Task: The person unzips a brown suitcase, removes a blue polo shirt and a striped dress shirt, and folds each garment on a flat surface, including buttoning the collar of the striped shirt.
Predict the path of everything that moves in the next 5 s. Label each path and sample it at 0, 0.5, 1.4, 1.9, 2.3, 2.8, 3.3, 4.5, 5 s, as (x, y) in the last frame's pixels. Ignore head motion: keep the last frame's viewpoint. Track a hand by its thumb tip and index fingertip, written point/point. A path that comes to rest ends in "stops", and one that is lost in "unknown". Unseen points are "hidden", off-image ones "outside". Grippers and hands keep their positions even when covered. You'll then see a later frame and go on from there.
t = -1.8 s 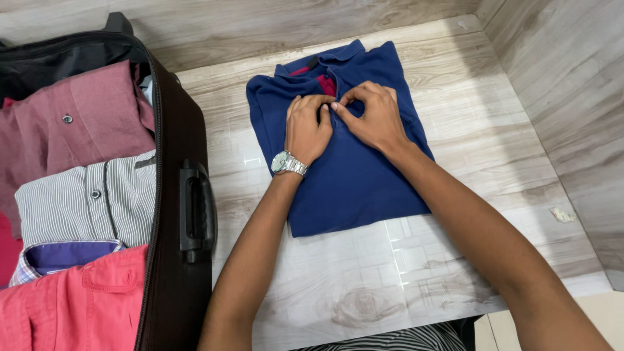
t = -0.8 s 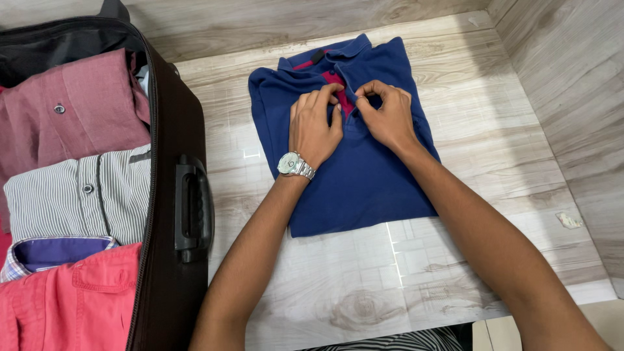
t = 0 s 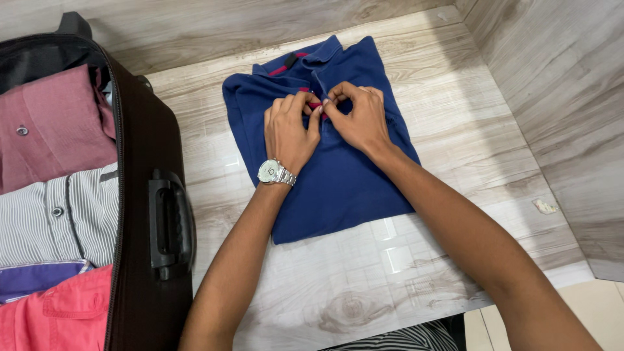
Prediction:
blue polo shirt: (322, 144) (319, 146) (322, 144) (338, 146) (341, 149) (343, 149) (336, 139) (317, 143) (319, 141)
right hand: (327, 102)/(332, 100) (333, 97)/(336, 105) (328, 103)/(340, 95) (331, 110)/(342, 112) (332, 115)/(343, 116) (354, 92)/(353, 103) (479, 62)/(462, 68) (322, 121)/(328, 110) (330, 123)/(341, 109)

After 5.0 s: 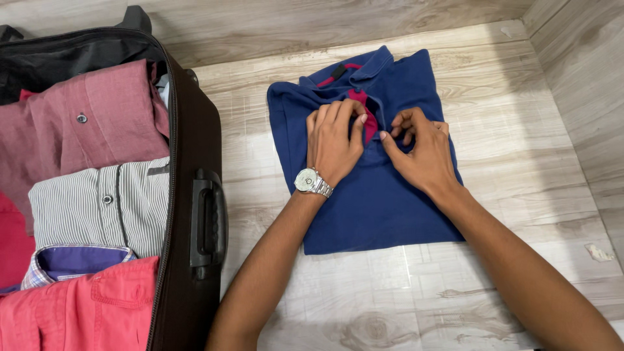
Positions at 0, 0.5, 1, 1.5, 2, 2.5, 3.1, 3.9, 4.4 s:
blue polo shirt: (368, 156) (373, 159) (370, 162) (372, 163) (373, 164) (376, 164) (385, 167) (392, 186) (403, 194)
left hand: (362, 117)/(359, 113) (371, 133)/(367, 112) (373, 140)/(378, 136) (377, 146)/(374, 135) (383, 148)/(375, 141) (376, 137)/(374, 138) (339, 114)/(315, 85) (365, 148)/(378, 149) (328, 129)/(366, 78)
right hand: (382, 138)/(395, 125) (385, 146)/(396, 118) (379, 146)/(390, 143) (386, 143)/(395, 140) (394, 140)/(401, 142) (394, 138)/(402, 140) (422, 124)/(438, 118) (445, 117)/(466, 109) (502, 98)/(510, 78)

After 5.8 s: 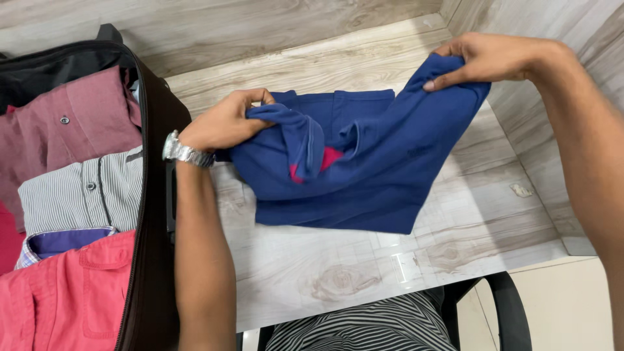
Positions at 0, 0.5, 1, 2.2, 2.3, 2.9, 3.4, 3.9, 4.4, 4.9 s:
blue polo shirt: (349, 161) (360, 130) (352, 184) (344, 182) (344, 182) (344, 182) (344, 182) (350, 181) (350, 157) (348, 148)
left hand: (272, 122)/(271, 119) (236, 118)/(239, 102) (215, 15)/(205, 4) (315, 105)/(304, 80) (303, 106)/(289, 82) (316, 117)/(302, 90) (277, 97)/(262, 75) (297, 120)/(272, 99) (301, 95)/(282, 72) (253, 105)/(242, 96)

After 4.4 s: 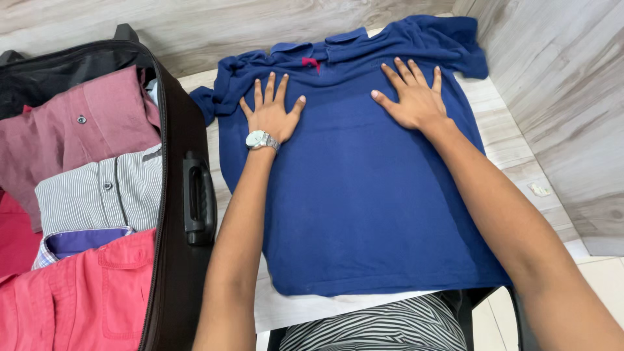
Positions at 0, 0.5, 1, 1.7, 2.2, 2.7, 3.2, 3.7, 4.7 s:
blue polo shirt: (356, 164) (355, 155) (349, 156) (338, 159) (348, 169) stops
left hand: (303, 99)/(284, 75) (254, 109)/(242, 100) (238, 85)/(237, 86) (256, 96)/(251, 89) (288, 95)/(282, 86) (293, 152)/(282, 127) (349, 112)/(330, 84) (276, 126)/(257, 103) (280, 97)/(260, 77)
right hand: (373, 95)/(385, 64) (277, 188)/(292, 176) (289, 192)/(291, 188) (274, 214)/(270, 201) (293, 160)/(296, 144) (379, 161)/(384, 126) (362, 114)/(376, 80) (402, 99)/(410, 71) (371, 98)/(383, 68)

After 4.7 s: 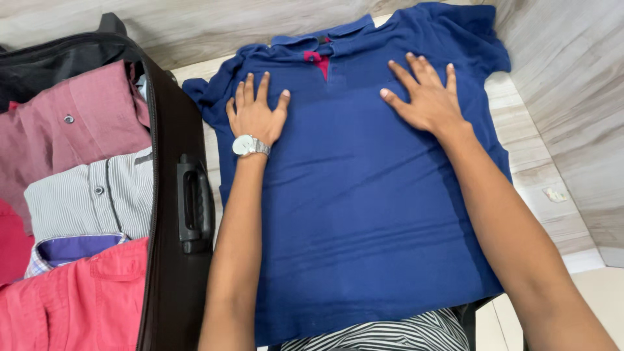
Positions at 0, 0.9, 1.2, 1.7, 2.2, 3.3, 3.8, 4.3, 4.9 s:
blue polo shirt: (356, 175) (355, 169) (360, 183) (362, 182) (376, 181) (566, 112) (510, 127) (495, 127) (473, 123)
left hand: (286, 95)/(265, 73) (299, 76)/(266, 62) (346, 67)/(323, 53) (352, 54)/(327, 36) (333, 39)/(339, 30) outside (499, 34)/outside (493, 43)/outside (459, 77)/(448, 23)
right hand: (383, 96)/(395, 63) (391, 62)/(412, 37) (361, 67)/(373, 49) (365, 60)/(343, 52) (368, 91)/(352, 85) (551, 170)/(602, 86) (483, 97)/(516, 47) (479, 105)/(505, 60) (469, 100)/(491, 55)

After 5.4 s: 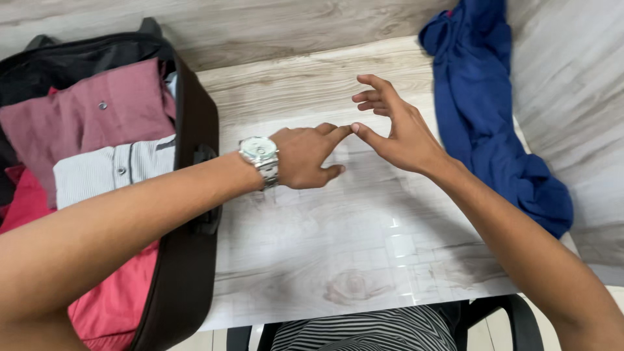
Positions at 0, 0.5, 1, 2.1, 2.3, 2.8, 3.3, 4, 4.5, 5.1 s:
gray-and-white striped dress shirt: (115, 171) (115, 171) (132, 184) (77, 146) (190, 155) (369, 159) (363, 157) (355, 162) (359, 162) (359, 190)
left hand: (338, 171)/(345, 127) (124, 167)/(126, 150) (118, 172)/(110, 145) outside (48, 112)/(29, 85) (323, 137)/(324, 107) (323, 150)/(345, 116) (324, 195)/(346, 127) (333, 131)/(315, 138) (328, 123)/(342, 99)
right hand: (354, 129)/(360, 78) (146, 153)/(117, 113) (162, 172)/(161, 142) (120, 134)/(118, 124) (261, 90)/(241, 62) (409, 114)/(402, 102) (392, 134)/(397, 114) (405, 216)/(366, 135) (409, 130)/(411, 119) (405, 113)/(412, 95)

